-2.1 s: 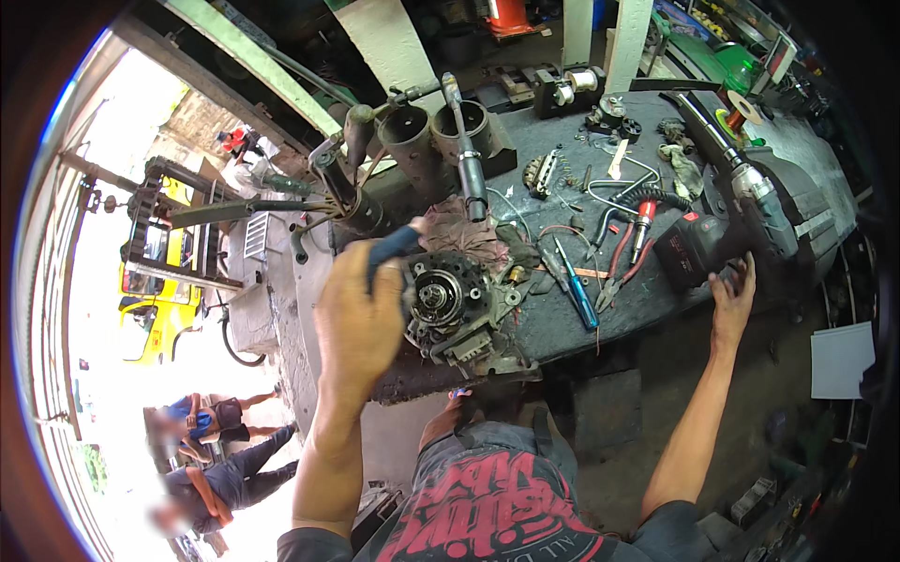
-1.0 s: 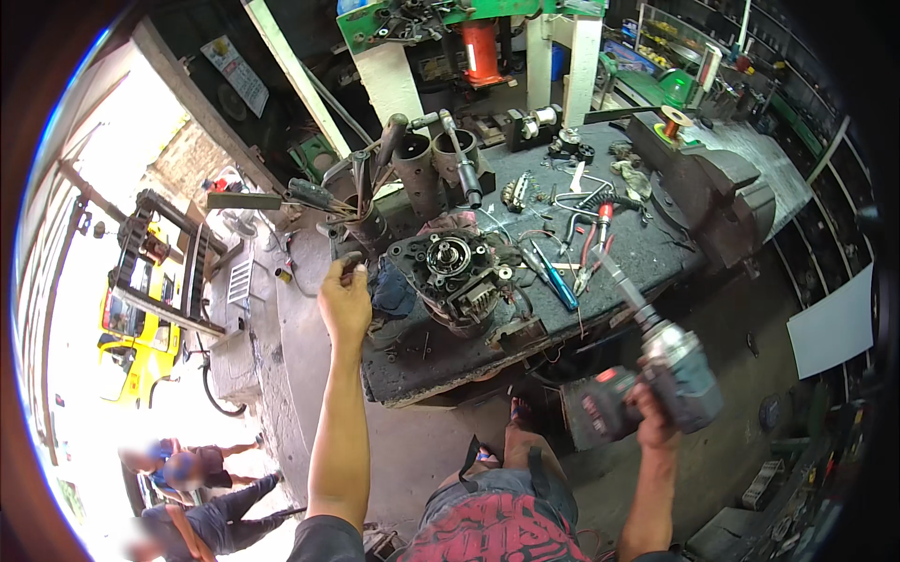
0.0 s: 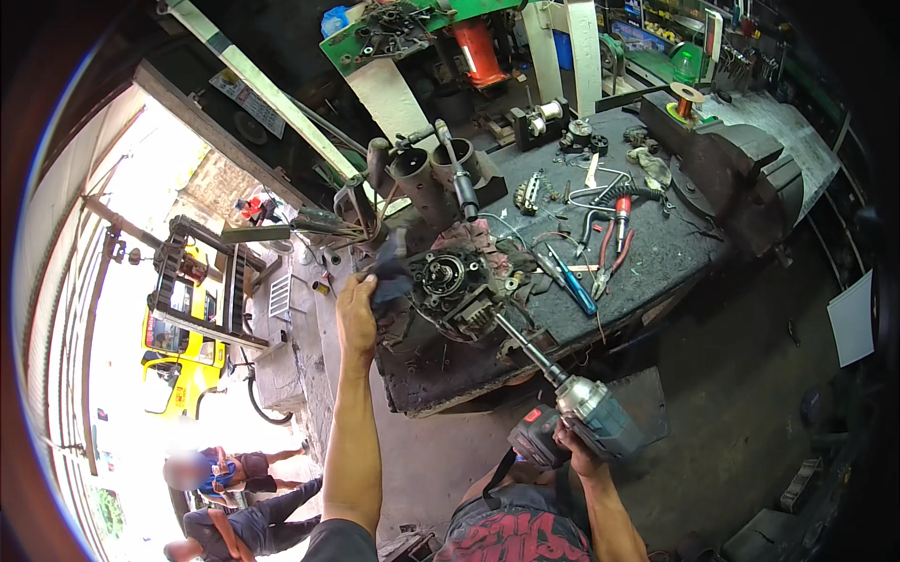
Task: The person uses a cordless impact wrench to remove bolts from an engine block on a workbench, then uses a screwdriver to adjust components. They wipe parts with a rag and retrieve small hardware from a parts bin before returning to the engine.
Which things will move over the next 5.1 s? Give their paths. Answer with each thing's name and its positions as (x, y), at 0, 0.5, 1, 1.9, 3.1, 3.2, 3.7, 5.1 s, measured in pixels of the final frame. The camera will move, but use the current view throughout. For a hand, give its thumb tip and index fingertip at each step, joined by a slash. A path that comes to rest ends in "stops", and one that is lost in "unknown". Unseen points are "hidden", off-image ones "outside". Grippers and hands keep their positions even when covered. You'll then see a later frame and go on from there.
cordless impact wrench: (582, 417) (572, 414) (588, 405) (590, 410) (630, 433) (663, 427) (742, 313) (700, 183)
dirty blue rag: (390, 274) (419, 283) (424, 284) (459, 408) (494, 401) (452, 404) (449, 409) (526, 383)
metal pump part with hose: (477, 316) (477, 316) (477, 316) (477, 316) (477, 316) (477, 316) (477, 316) (487, 334)
left hand: (366, 281)/(370, 279) (412, 267)/(408, 253) (415, 268)/(409, 254) (449, 369)/(462, 364) (479, 350)/(488, 349) (441, 365)/(434, 361) (438, 362)/(442, 365) (488, 339)/(494, 342)
right hand: (554, 432)/(556, 419) (548, 426)/(547, 401) (560, 417)/(561, 401) (565, 423)/(566, 399) (612, 440)/(611, 422) (652, 438)/(653, 405) (728, 319)/(732, 287) (691, 190)/(699, 179)

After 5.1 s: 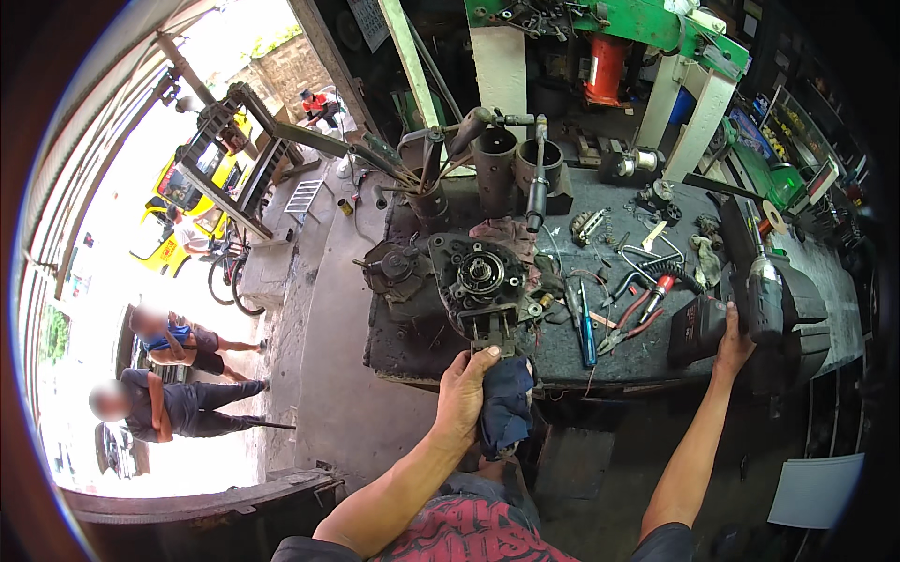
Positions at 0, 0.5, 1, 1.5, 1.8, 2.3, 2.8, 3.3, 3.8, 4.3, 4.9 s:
dirty blue rag: (506, 405) (505, 448) (493, 461) (511, 449) (536, 450) (503, 443) (381, 384) (381, 386) (472, 421) (441, 415) (379, 387)
metal pump part with hose: (494, 344) (506, 392) (506, 404) (535, 387) (562, 378) (602, 324) (605, 303) (630, 295) (656, 288) (604, 262) (545, 263)
left hand: (493, 350)/(496, 353) (505, 400)/(502, 388) (501, 420)/(501, 392) (527, 408)/(527, 372) (553, 400)/(555, 374) (522, 390)/(537, 391) (376, 351)/(417, 356) (404, 365)/(420, 368) (502, 405)/(516, 400) (455, 394)/(474, 388) (362, 363)/(394, 354)
right hand: (731, 305)/(743, 299) (668, 379)/(686, 368) (547, 446)/(562, 408) (571, 417)/(577, 404) (609, 391)/(614, 378) (641, 325)/(641, 306) (652, 293)/(650, 279) (683, 272)/(679, 259) (697, 253)/(692, 246) (621, 251)/(623, 247) (544, 245)/(543, 238)

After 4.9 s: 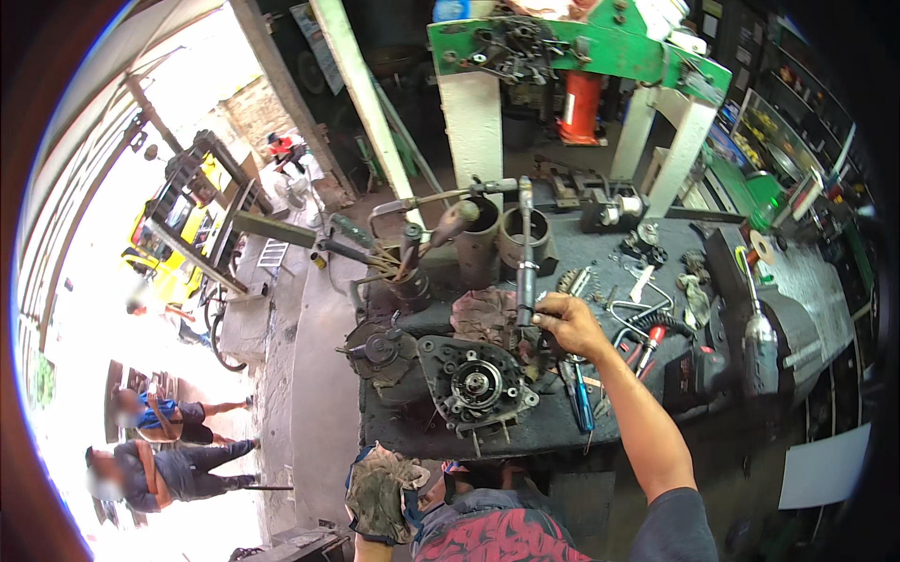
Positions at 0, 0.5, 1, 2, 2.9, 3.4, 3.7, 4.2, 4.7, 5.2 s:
dirty blue rag: (385, 493) (380, 477) (377, 443) (426, 321) stops
small dark socket: hidden hidden hidden hidden (624, 190) (569, 112) (547, 102) (556, 103) (546, 93) (610, 112)
left hand: (363, 468)/(393, 452) (362, 457)/(395, 443) (354, 400)/(376, 409) (398, 354)/(388, 324) (619, 206)/(609, 192) (577, 123)/(567, 119) (556, 113)/(547, 109) (565, 119)/(552, 105) (560, 97)/(552, 97) (621, 122)/(611, 115)
right hand: (534, 321)/(532, 312) (518, 324)/(527, 317) (584, 358)/(587, 342) (685, 442)/(694, 433) (697, 379)/(697, 372) (695, 375)/(698, 367) (694, 375)/(697, 367) (690, 371)/(693, 363) (687, 372)/(690, 364) (686, 377)/(688, 370)

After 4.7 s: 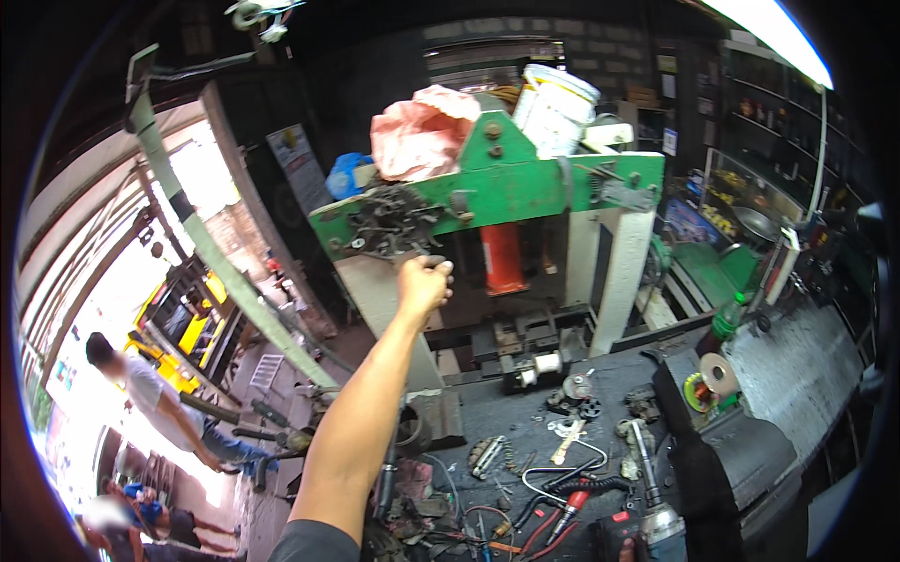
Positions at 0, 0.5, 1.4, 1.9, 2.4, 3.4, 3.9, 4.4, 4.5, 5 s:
small dark socket: (437, 261) (508, 268) (579, 443) outside outside outside hidden hidden hidden hidden
left hand: (450, 264)/(447, 263) (519, 278)/(512, 268) (590, 461)/(590, 441) outside/(571, 561) outside outside unknown
right hand: (623, 524)/(634, 511) (622, 529)/(632, 517) (638, 527)/(650, 509) (641, 525)/(654, 507) outside unknown

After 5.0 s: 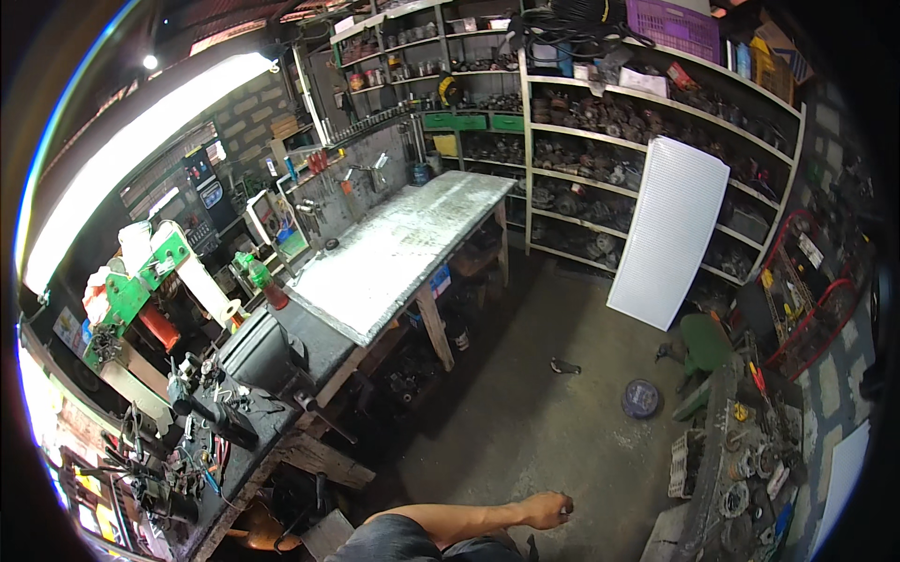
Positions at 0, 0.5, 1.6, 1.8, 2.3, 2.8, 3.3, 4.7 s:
small dark socket: (567, 507) (558, 523) (713, 561) outside hidden hidden hidden hidden
left hand: (565, 519)/(568, 509) (555, 537)/(558, 520) outside outside outside outside outside outside/(729, 557)

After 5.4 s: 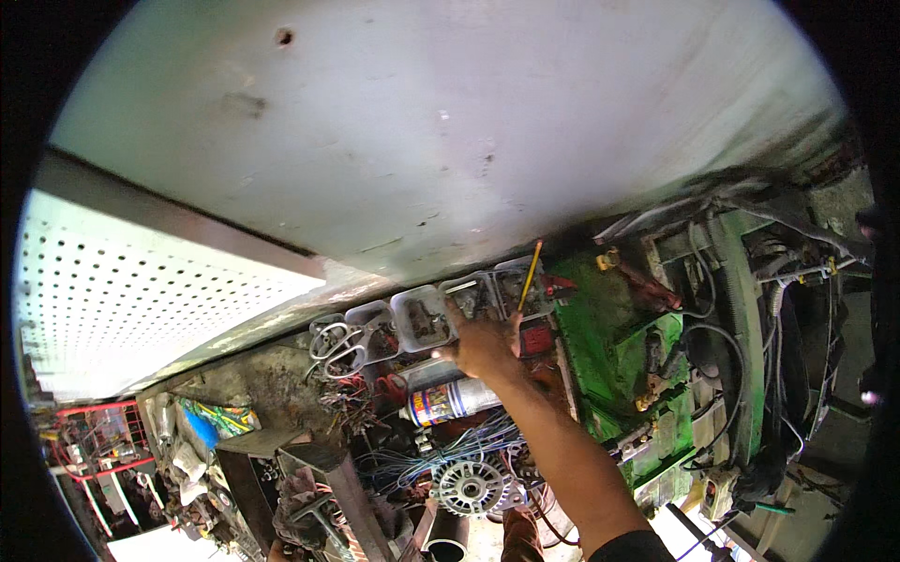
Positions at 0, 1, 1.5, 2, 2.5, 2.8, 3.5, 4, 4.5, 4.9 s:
thin metal rod: (460, 287) (460, 287) (460, 287) (457, 291) (476, 298) (490, 303) (507, 301) (469, 302) (469, 302) hidden
small clear plastic bag: hidden hidden hidden hidden hidden (488, 312) (488, 312) (480, 317) (481, 309) (486, 286)
left hand: (300, 547)/(281, 534) (302, 555)/(296, 548) (301, 554)/(285, 540) (297, 557)/(289, 544) stops
right hand: (440, 355)/(458, 298) (476, 326)/(460, 307) (482, 316)/(482, 313) (475, 324)/(478, 312) (480, 317)/(480, 307) (504, 313)/(508, 298) (504, 308)/(506, 293) (495, 338)/(494, 326) (498, 330)/(489, 305) (505, 305)/(492, 295)

